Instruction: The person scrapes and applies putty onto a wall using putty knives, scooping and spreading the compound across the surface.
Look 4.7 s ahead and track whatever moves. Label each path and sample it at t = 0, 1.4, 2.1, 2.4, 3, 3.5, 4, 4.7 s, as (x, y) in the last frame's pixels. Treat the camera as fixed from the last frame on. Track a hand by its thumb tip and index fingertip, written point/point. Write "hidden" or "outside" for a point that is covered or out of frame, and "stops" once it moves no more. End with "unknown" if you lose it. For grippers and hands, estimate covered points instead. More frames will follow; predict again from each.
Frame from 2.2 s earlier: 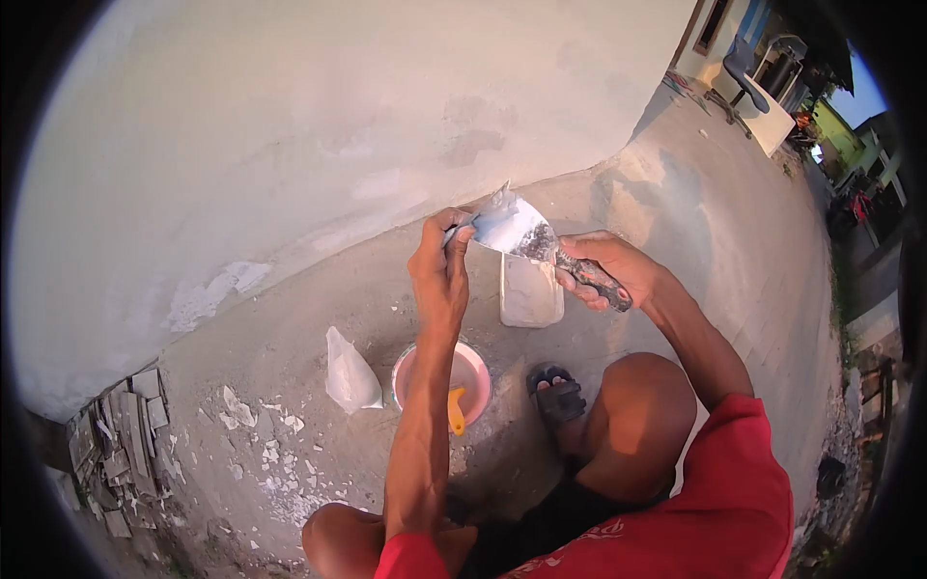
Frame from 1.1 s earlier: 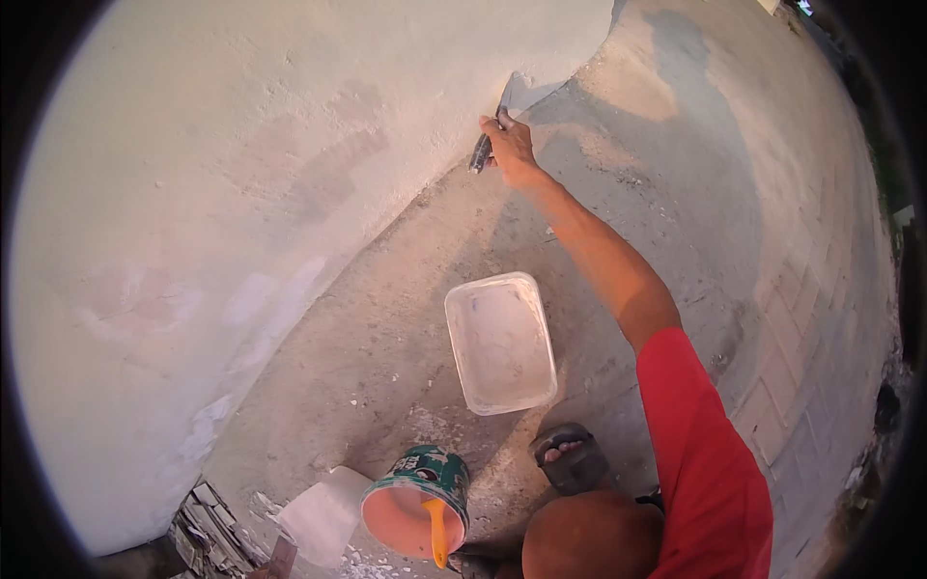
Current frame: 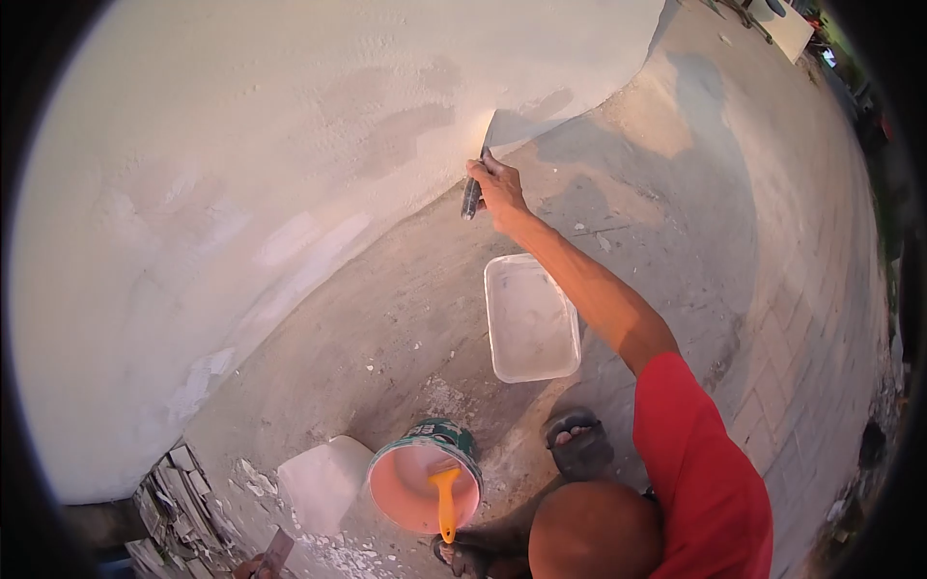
putty knife with black handle: (481, 159) (479, 155) (433, 202) (522, 212) (608, 159) (549, 260) (593, 314) (554, 172)
flat rectangular metal scraper: (275, 553) outside (302, 564) (248, 533) (357, 432) (448, 413) (497, 406) (486, 350)
left hand: (265, 568)/(259, 563) outside outside/(269, 576) (223, 567)/(217, 545) (301, 457)/(317, 437) (418, 442)/(425, 426) (477, 425)/(481, 408) (463, 370)/(463, 364)
right hand: (468, 162)/(466, 169) (468, 155)/(467, 164) (440, 209)/(430, 211) (533, 215)/(520, 226) (625, 153)/(618, 177) (583, 259)/(553, 259) (617, 307)/(604, 326) (579, 186)/(571, 175)

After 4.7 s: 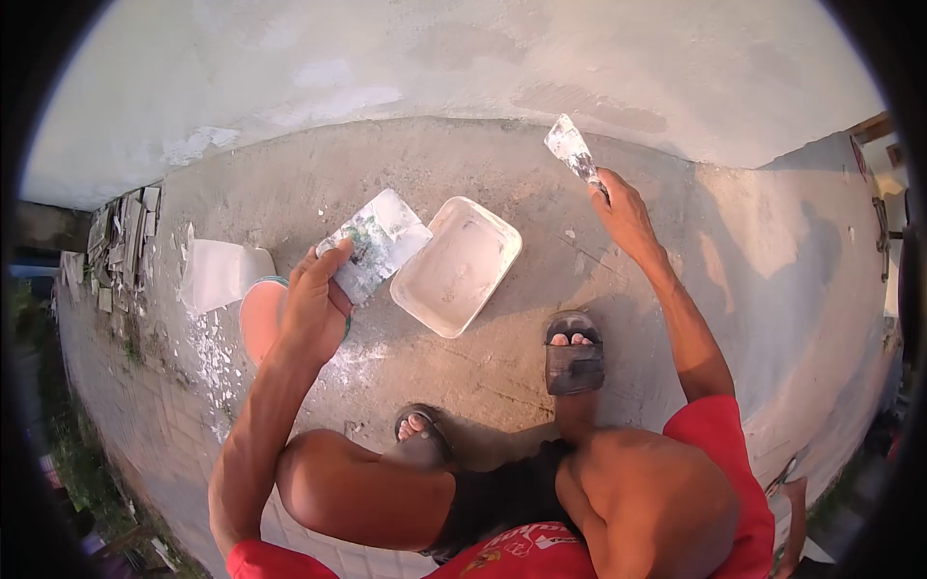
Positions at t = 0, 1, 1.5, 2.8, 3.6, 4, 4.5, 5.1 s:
putty knife with black handle: (582, 162) (601, 197) (636, 203) (700, 147) (639, 182) (655, 176) (650, 142) (688, 155)
flat rectangular metal scraper: (374, 243) (537, 213) (581, 202) (552, 213) (569, 156) (569, 142) (571, 158) (536, 197)
left hand: (340, 242)/(349, 240) (528, 229)/(532, 232) (561, 218)/(548, 219) (533, 219)/(532, 220) (546, 141)/(545, 138) (557, 137)/(554, 135) (546, 169)/(549, 153) (511, 193)/(505, 185)
right hand: (594, 191)/(597, 177) (574, 219)/(583, 204) (610, 216)/(617, 208) (715, 159)/(720, 154) (657, 180)/(638, 184) (676, 194)/(677, 170) (661, 162)/(668, 149) (695, 172)/(701, 164)

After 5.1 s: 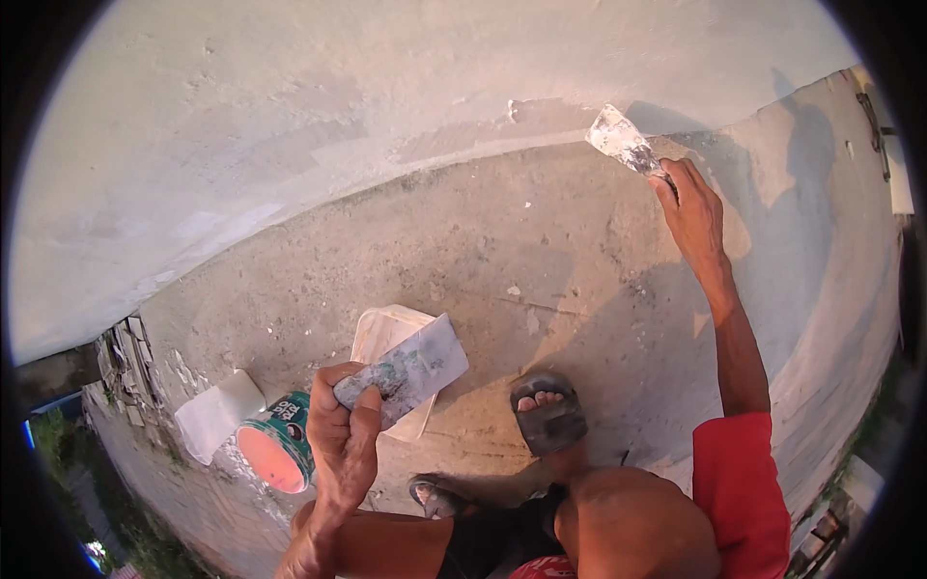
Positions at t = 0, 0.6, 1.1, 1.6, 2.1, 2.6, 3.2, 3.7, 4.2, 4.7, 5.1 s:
putty knife with black handle: (640, 156) (589, 144) (684, 143) (526, 135) (532, 180) (537, 148) (649, 140) (503, 172) (571, 165) (617, 146) (495, 176)
flat rectangular metal scraper: (406, 371) (424, 358) (421, 364) (420, 361) (419, 363) (416, 367) (420, 372) (422, 366) (421, 367) (416, 373) (424, 369)
left hand: (371, 390)/(366, 372) (397, 376)/(395, 358) (394, 378)/(390, 361) (394, 377)/(393, 359) (393, 379)/(390, 360) (388, 379)/(386, 362) (392, 385)/(389, 370) (394, 384)/(392, 366) (395, 383)/(393, 365) (390, 387)/(388, 369) (398, 383)/(396, 365)
right hand: (655, 181)/(662, 165) (604, 164)/(617, 160) (698, 165)/(706, 157) (549, 156)/(556, 135) (556, 205)/(563, 189) (553, 168)/(561, 161) (665, 163)/(672, 151) (523, 194)/(524, 179) (593, 183)/(595, 163) (634, 161)/(645, 148) (513, 197)/(524, 185)

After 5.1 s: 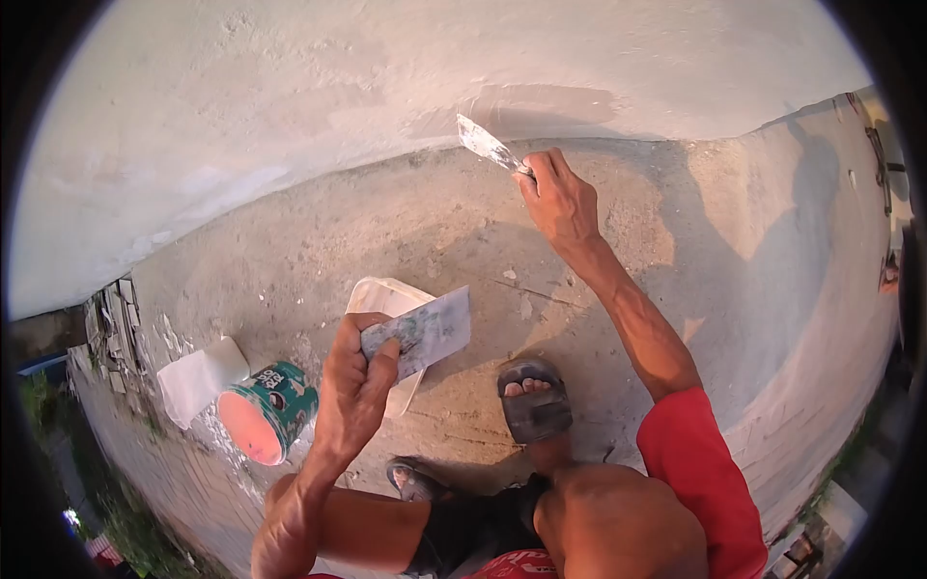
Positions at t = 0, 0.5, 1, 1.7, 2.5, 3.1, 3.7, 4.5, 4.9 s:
putty knife with black handle: (504, 156) (628, 125) (682, 206) (620, 247) (684, 200) (641, 173) (664, 160) (579, 158) (457, 293)
flat rectangular metal scraper: (419, 333) (419, 339) (411, 310) (446, 228) (401, 337) (397, 359) (396, 365) (328, 357) (257, 399)
left hand: (391, 345)/(390, 327) (392, 346)/(389, 329) (381, 316)/(379, 295) (421, 229)/(406, 212) (377, 361)/(381, 346) (373, 379)/(369, 368) (373, 384)/(367, 371) (309, 359)/(304, 352) (222, 392)/(238, 388)
right hand: (520, 179)/(532, 167) (646, 140)/(658, 132) (684, 223)/(683, 211) (630, 271)/(614, 244) (693, 209)/(678, 188) (629, 174)/(639, 157) (659, 160)/(661, 150) (565, 160)/(582, 145) (468, 316)/(456, 306)

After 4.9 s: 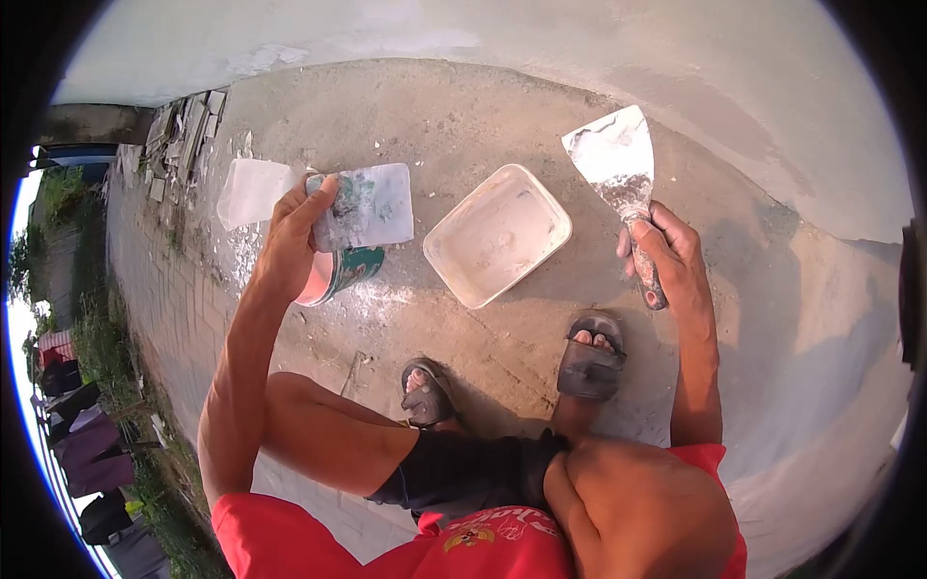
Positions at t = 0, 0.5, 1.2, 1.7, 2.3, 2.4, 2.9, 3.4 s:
putty knife with black handle: (630, 203) (534, 213) (555, 225) (570, 234) (647, 222) (653, 214) (702, 219) (652, 260)
flat rectangular metal scraper: (362, 207) (428, 233) (481, 225) (481, 223) (545, 203) (551, 199) (567, 172) (601, 199)
white plastic tray: (497, 236) (506, 236) (569, 224) (562, 229) (576, 234) stops
left hand: (329, 179)/(345, 188) (398, 233)/(422, 224) (452, 234)/(475, 216) (453, 232)/(473, 217) (528, 194)/(533, 186) (536, 188)/(540, 178) (535, 176)/(523, 161) (563, 213)/(568, 210)
right hand: (635, 224)/(618, 215) (561, 211)/(564, 212) (566, 249)/(561, 241) (594, 233)/(599, 227) (672, 250)/(666, 226) (681, 242)/(673, 220) (706, 254)/(714, 224) (677, 280)/(656, 257)

